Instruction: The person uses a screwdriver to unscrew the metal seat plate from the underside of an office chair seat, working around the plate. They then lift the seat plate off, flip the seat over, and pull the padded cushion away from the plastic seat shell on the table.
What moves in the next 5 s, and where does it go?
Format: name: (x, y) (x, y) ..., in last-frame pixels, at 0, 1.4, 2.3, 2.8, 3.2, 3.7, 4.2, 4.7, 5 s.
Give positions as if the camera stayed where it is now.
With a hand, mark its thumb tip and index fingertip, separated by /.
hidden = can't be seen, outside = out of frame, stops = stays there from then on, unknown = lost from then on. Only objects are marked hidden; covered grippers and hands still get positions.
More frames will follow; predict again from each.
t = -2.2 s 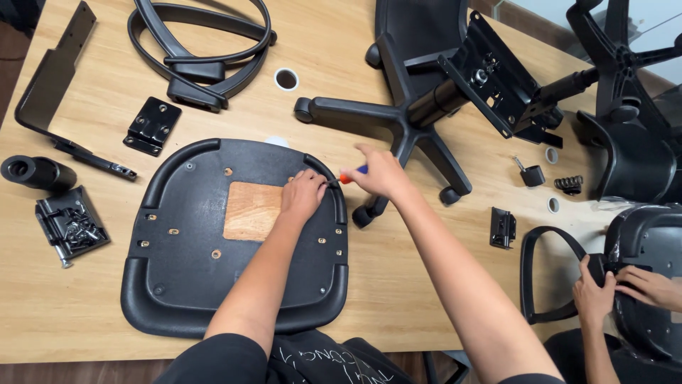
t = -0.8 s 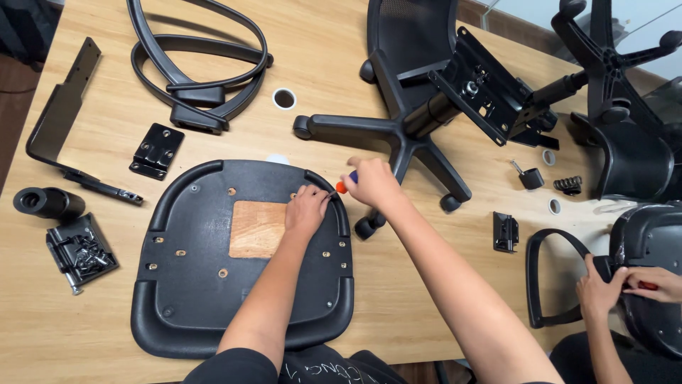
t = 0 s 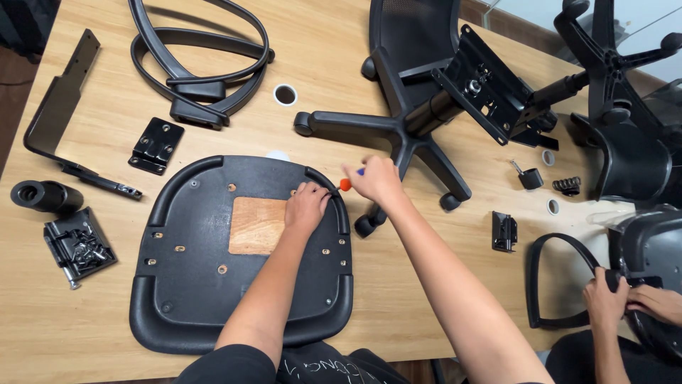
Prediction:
right hand: (346, 166)/(366, 164) (341, 188)/(343, 162) (352, 171)/(360, 172) (344, 161)/(351, 166) (395, 128)/(388, 157) (387, 139)/(392, 151) (365, 141)/(376, 155) (337, 159)/(346, 180) (346, 160)/(354, 182)

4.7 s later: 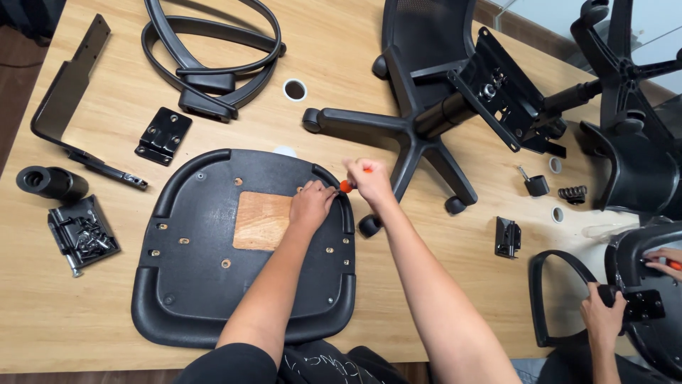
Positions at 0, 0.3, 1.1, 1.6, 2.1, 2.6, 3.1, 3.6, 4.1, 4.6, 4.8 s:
right hand: (345, 159)/(353, 180) (355, 161)/(361, 183) (357, 168)/(366, 177) (350, 176)/(362, 160) (364, 184)/(352, 176) (360, 183)/(353, 181) (361, 178)/(367, 180) (356, 162)/(361, 171) (358, 169)/(359, 170) (358, 171)/(359, 167) (361, 176)/(357, 165)

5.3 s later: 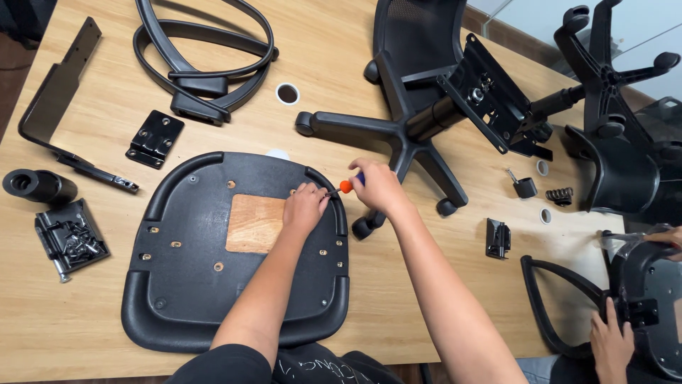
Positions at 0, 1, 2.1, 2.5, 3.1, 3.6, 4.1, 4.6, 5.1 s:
right hand: (353, 179)/(352, 167) (354, 184)/(360, 168) (354, 191)/(357, 179) (349, 181)/(365, 195) (350, 190)/(354, 179) (350, 180)/(354, 177) (351, 179)/(353, 176) (351, 185)/(359, 188) (349, 178)/(358, 179)

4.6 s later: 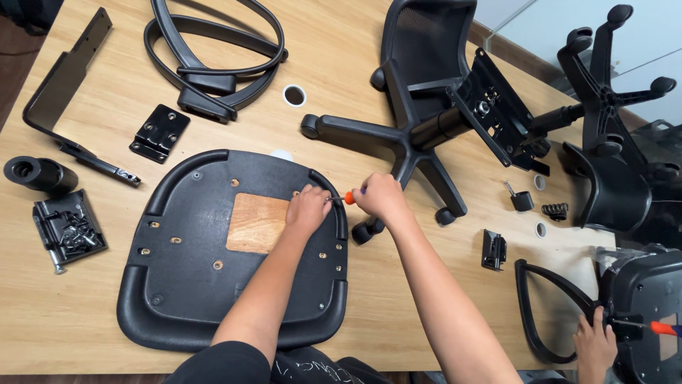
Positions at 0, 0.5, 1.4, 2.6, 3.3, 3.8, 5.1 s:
right hand: (356, 192)/(364, 195) (354, 184)/(363, 186) (352, 180)/(367, 192) (354, 181)/(362, 177) (359, 190)/(357, 178) (358, 189)/(356, 178) (360, 180)/(368, 188)

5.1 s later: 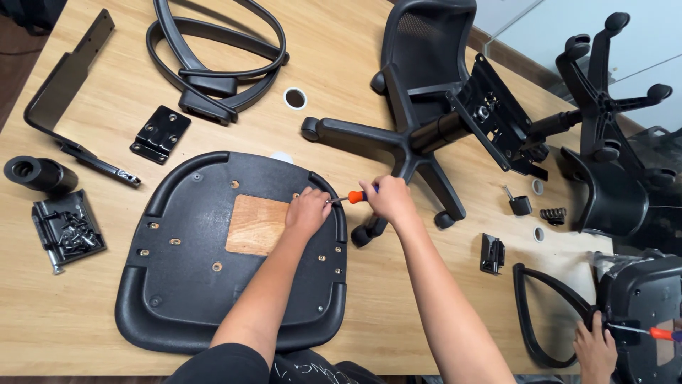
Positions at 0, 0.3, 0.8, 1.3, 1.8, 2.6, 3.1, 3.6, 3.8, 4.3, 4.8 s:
orange and blue screwdriver: (355, 196) (353, 195) (365, 203) (366, 210) (297, 216) (164, 234) (202, 238) (295, 278) (322, 295) (341, 293) (359, 302)
small dark screw: (329, 202) (329, 203) (325, 202) (312, 206) (229, 238) (58, 251) hidden hidden hidden hidden hidden
left hand: (330, 205)/(326, 203) (329, 205)/(326, 202) (330, 204)/(328, 200) (323, 203)/(321, 197) (241, 231)/(238, 223) (67, 242)/(57, 242) (170, 249)/(172, 224) (270, 281)/(272, 272) (297, 294)/(298, 283) (316, 291)/(317, 282) (322, 299)/(331, 279)
right hand: (361, 184)/(369, 192) (368, 201)/(359, 187) (374, 211)/(377, 198) (378, 212)/(374, 217) (310, 220)/(312, 215) (179, 236)/(188, 229) (219, 220)/(227, 231) (307, 266)/(318, 266) (334, 286)/(346, 280) (354, 300)/(364, 275) (365, 296)/(375, 285)

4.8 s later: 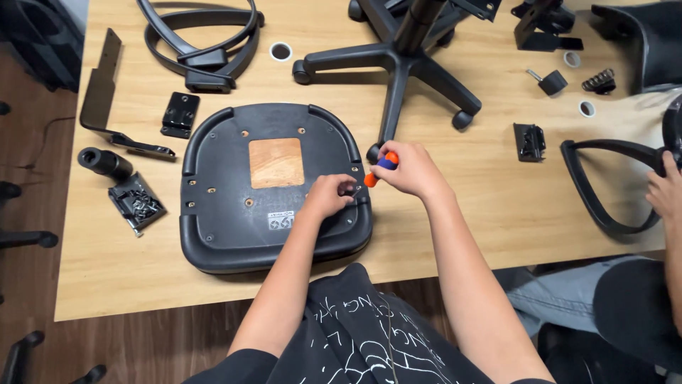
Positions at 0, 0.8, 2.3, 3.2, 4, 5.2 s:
orange and blue screwdriver: (372, 178) (378, 211) (375, 218) (381, 213) stops
small dark screw: (351, 222) hidden (364, 222) stops
left hand: (352, 200)/(355, 181) (361, 217)/(361, 211) (364, 219)/(365, 216) stops
right hand: (374, 169)/(382, 160) (377, 208)/(383, 193) (378, 220)/(376, 212) (375, 192)/(399, 198) (371, 200)/(387, 198) (382, 210)/(378, 200)

